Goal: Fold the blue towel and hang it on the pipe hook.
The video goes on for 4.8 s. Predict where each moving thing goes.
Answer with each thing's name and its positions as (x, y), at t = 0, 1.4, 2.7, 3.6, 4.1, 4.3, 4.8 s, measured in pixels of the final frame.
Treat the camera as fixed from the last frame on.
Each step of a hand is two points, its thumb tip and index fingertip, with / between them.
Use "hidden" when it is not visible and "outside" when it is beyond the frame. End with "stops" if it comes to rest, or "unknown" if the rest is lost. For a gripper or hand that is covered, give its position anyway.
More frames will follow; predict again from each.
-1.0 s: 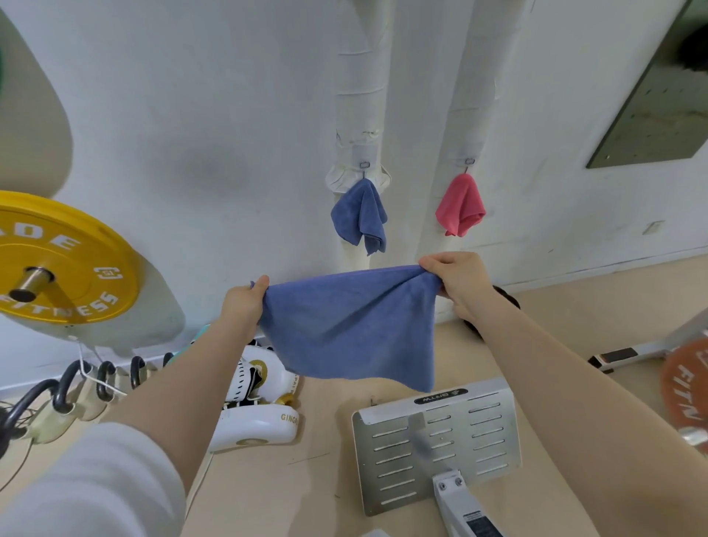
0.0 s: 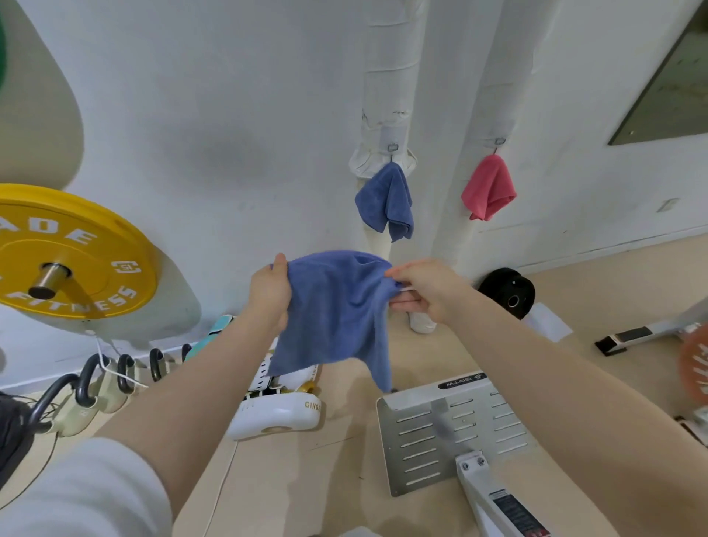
blue towel: (334, 310) (328, 327) (424, 249) (401, 285) (385, 316) (377, 316) (369, 351)
left hand: (282, 254)/(294, 275) (340, 243)/(362, 255) (396, 182)/(428, 195) (375, 246)/(384, 254) (369, 308)/(376, 284) (362, 304)/(360, 298) (373, 324)/(385, 299)
right hand: (390, 279)/(385, 276) (343, 248)/(375, 272) (456, 247)/(442, 230) (444, 252)/(466, 241) (433, 312)/(430, 288) (423, 301)/(424, 293) (368, 288)/(376, 263)

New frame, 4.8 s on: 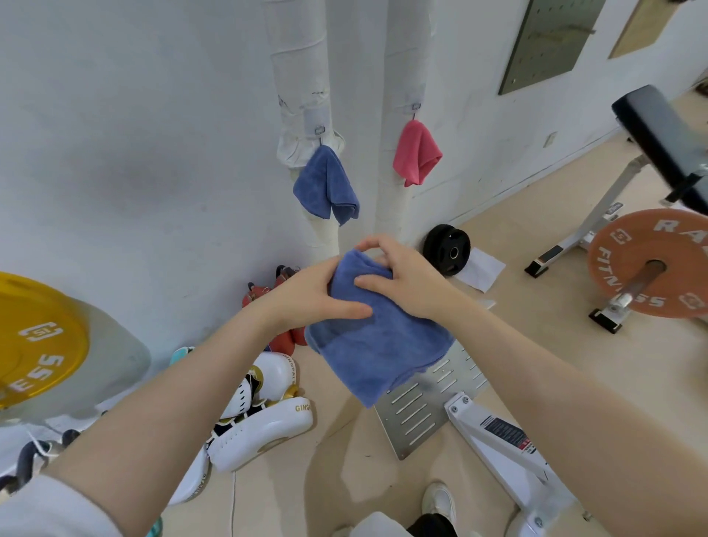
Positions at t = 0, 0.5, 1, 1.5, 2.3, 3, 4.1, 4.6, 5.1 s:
blue towel: (374, 335) (354, 308) (357, 319) (359, 309) (452, 173) outside outside outside outside
left hand: (371, 308)/(374, 281) (341, 255)/(343, 254) (326, 255)/(345, 264) (336, 250)/(354, 265) (445, 119)/(468, 115) outside unknown
right hand: (355, 275)/(354, 248) (380, 311)/(373, 273) (384, 299)/(373, 292) (384, 280)/(406, 291) (438, 115)/(437, 113) outside outside outside outside

